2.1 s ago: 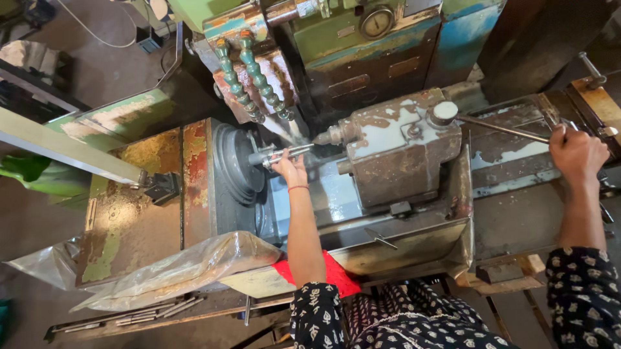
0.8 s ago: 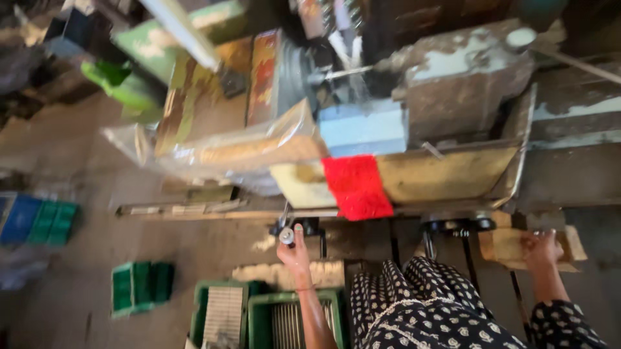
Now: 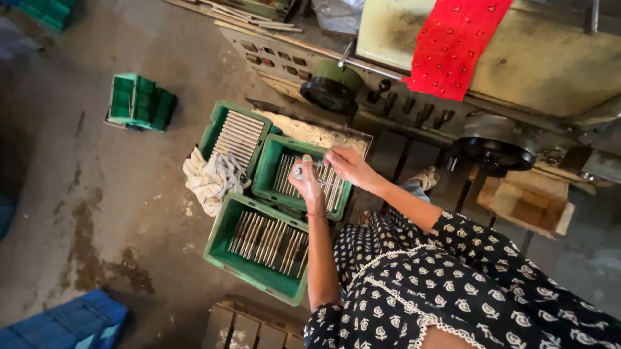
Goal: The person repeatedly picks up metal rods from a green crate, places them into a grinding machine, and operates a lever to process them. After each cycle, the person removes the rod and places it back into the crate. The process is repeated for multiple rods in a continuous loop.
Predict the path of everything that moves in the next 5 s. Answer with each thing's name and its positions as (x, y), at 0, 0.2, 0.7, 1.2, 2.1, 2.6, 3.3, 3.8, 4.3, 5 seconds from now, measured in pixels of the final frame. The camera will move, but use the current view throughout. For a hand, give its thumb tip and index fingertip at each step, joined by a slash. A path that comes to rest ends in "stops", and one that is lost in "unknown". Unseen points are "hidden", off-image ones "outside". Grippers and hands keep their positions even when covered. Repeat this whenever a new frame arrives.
steel rod: (299, 172) (306, 179) (299, 177) (307, 183) hidden hidden hidden hidden hidden hidden
steel rod: hidden hidden hidden hidden hidden (280, 235) (331, 187) (376, 169) (445, 139) (549, 83)
ring-shaped steel drive dog with screw: (304, 170) (310, 176) (303, 175) (295, 162) (389, 167) (386, 165) (351, 169) (381, 161) (470, 98) (582, 44)
left hand: (307, 157)/(309, 172) (315, 161)/(308, 176) (307, 159)/(307, 176) (295, 154)/(304, 159) (299, 212)/(298, 210) (283, 227)/(280, 221) (335, 184)/(338, 193) (390, 161)/(380, 150) (472, 100)/(468, 102) (596, 45)/(589, 49)
right hand: (331, 153)/(329, 166) (331, 155)/(328, 164) (323, 156)/(317, 160) (307, 159)/(305, 149) (407, 172)/(408, 166) (406, 171)/(406, 165) (372, 174)/(369, 166) (417, 159)/(404, 158) (500, 116)/(500, 116) (605, 68)/(617, 60)

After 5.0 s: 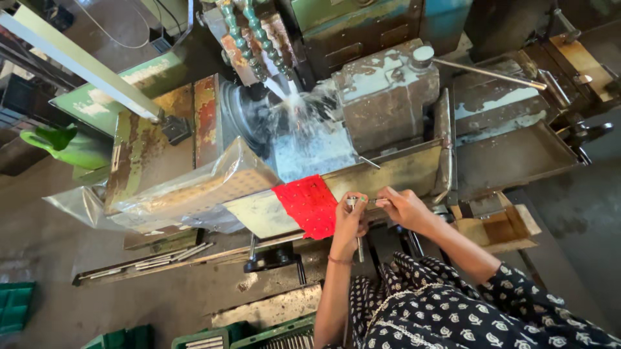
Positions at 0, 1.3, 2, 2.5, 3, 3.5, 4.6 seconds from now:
steel rod: (357, 233) (328, 280) (306, 309) (276, 260) (308, 122) stops
ring-shaped steel drive dog with screw: (355, 201) (322, 258) (299, 277) (275, 257) (295, 115) hidden hidden
left hand: (363, 198)/(362, 201) (334, 247)/(329, 249) (304, 270)/(304, 273) (288, 258)/(276, 253) (298, 105)/(299, 112) (289, 105)/(292, 103) (289, 104)/(292, 105)
right hand: (379, 206)/(381, 199) (351, 277)/(366, 277) (319, 280)/(340, 281) (423, 180)/(430, 184) (519, 64)/(536, 70) (516, 62)/(525, 78) (522, 62)/(524, 74)

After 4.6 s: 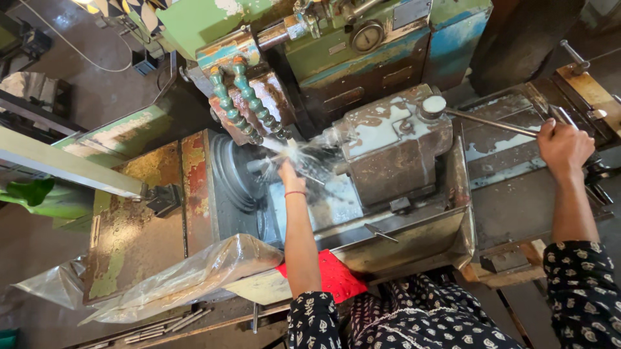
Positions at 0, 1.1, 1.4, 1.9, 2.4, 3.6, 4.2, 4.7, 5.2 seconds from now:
long steel tailstock lever: (505, 126) (503, 127) (502, 124) (504, 124) (505, 127) (520, 138) stops
steel rod: hidden (295, 161) (296, 156) (289, 162) (284, 168) (284, 213) outside outside outside
steel rod: (305, 174) (309, 174) (303, 151) (296, 155) (291, 158) (291, 153) (291, 153) hidden hidden
ring-shaped steel drive dog with screw: hidden hidden (283, 152) (276, 159) (271, 165) (265, 164) (265, 164) hidden hidden
ring-shaped steel drive dog with screw: hidden (274, 165) (273, 158) (268, 167) (265, 175) (271, 206) outside outside outside
left hand: (287, 154)/(290, 154) (292, 152)/(289, 152) (292, 150)/(283, 149) (290, 155)/(275, 157) (280, 159)/(269, 162) (290, 204)/(287, 212) outside outside outside
right hand: (553, 123)/(553, 134) (550, 122)/(552, 134) (551, 117)/(552, 127) (555, 117)/(553, 125) (550, 123)/(552, 134) (518, 263)/(516, 274) (475, 307)/(474, 304) outside outside

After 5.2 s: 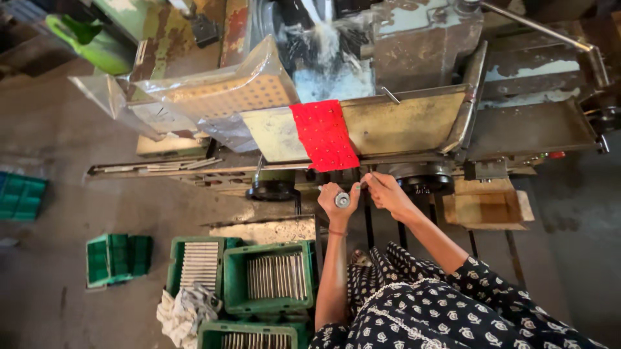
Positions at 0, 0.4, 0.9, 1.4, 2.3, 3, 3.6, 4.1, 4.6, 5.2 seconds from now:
steel rod: (342, 200) (317, 233) (290, 277) (290, 280) hidden hidden hidden hidden hidden hidden
steel rod: hidden hidden hidden hidden outside (310, 253) (392, 201) (373, 191) (363, 190) (362, 188)
ring-shaped steel drive dog with screw: (344, 198) (320, 230) (268, 238) (311, 255) (329, 253) (351, 225) (397, 194) (373, 188) (365, 164) (363, 158)
left hand: (357, 183)/(343, 197) (323, 210)/(320, 229) (293, 265)/(291, 267) (287, 285)/(287, 280) outside/(261, 328) (314, 248)/(318, 258) (405, 201)/(397, 188) (393, 192)/(382, 183) (373, 164)/(371, 160) (368, 155)/(370, 155)
right hand: (369, 176)/(365, 188) (341, 210)/(336, 215) (289, 236)/(287, 233) (326, 257)/(326, 251) (341, 258)/(341, 251) (370, 228)/(366, 222) (421, 208)/(419, 198) (421, 191)/(419, 199) (394, 167)/(393, 164) (393, 164)/(393, 159)

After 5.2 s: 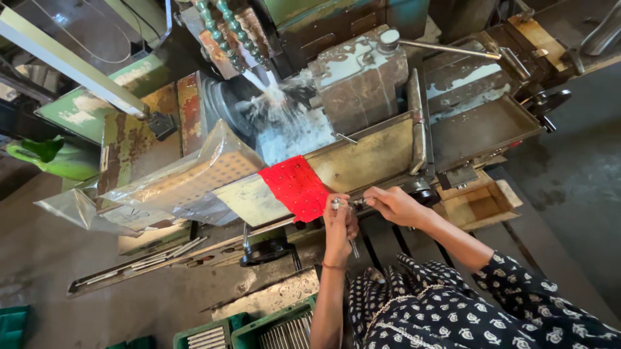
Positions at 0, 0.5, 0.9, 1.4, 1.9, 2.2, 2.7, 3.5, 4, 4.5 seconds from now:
steel rod: (347, 233) (342, 220) (336, 222) (331, 230) (314, 217) (313, 208) (327, 177) (285, 106) stops
ring-shaped steel drive dog with screw: (341, 204) (340, 202) (332, 199) (328, 203) (314, 209) (311, 197) (322, 150) hidden hidden hidden
left hand: (344, 200)/(346, 200) (349, 200)/(346, 198) (339, 195)/(337, 197) (336, 199)/(336, 202) (325, 205)/(318, 205) (322, 193)/(318, 192) (332, 148)/(327, 150) (268, 83)/(270, 87) stops
right hand: (369, 202)/(367, 197) (367, 201)/(365, 199) (364, 200)/(361, 193) (347, 213)/(351, 198) (338, 216)/(342, 204) (333, 207)/(348, 202) (348, 165)/(366, 164) (462, 21)/(476, 31) (470, 23)/(480, 39) (471, 23)/(479, 39)

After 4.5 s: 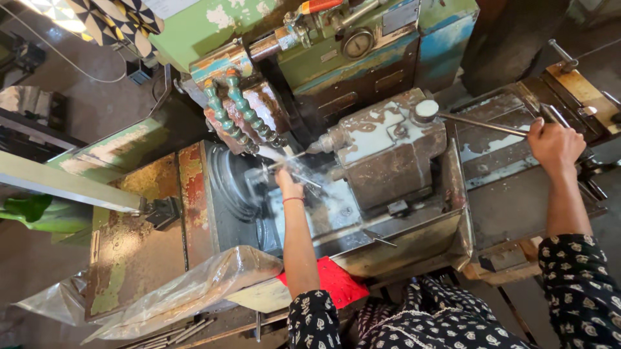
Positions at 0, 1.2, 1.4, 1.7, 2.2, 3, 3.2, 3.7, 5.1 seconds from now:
steel rod: (286, 160) (288, 165) (282, 178) (283, 174) (281, 173) (276, 182) (301, 255) hidden outside
steel rod: (303, 178) (295, 159) (293, 167) (286, 167) (285, 165) (290, 161) (290, 161) (290, 161) hidden
ring-shaped steel drive dog with screw: (266, 172) (268, 169) (263, 183) (265, 181) (264, 180) (249, 181) (280, 243) hidden outside
ring-shaped steel drive dog with screw: hidden (275, 161) (276, 175) (266, 172) (265, 171) (267, 172) (267, 172) (267, 172) hidden
left hand: (285, 160)/(284, 159) (286, 159)/(275, 159) (287, 161)/(281, 161) (279, 165)/(272, 166) (278, 165)/(266, 168) (266, 168)/(269, 181) (296, 237)/(298, 250) (290, 347)/outside outside
right hand: (538, 118)/(546, 134) (542, 113)/(544, 121) (541, 112)/(544, 123) (542, 112)/(546, 122) (537, 114)/(546, 128) (529, 233)/(538, 233) (517, 255)/(512, 257) (498, 287)/(490, 287) outside

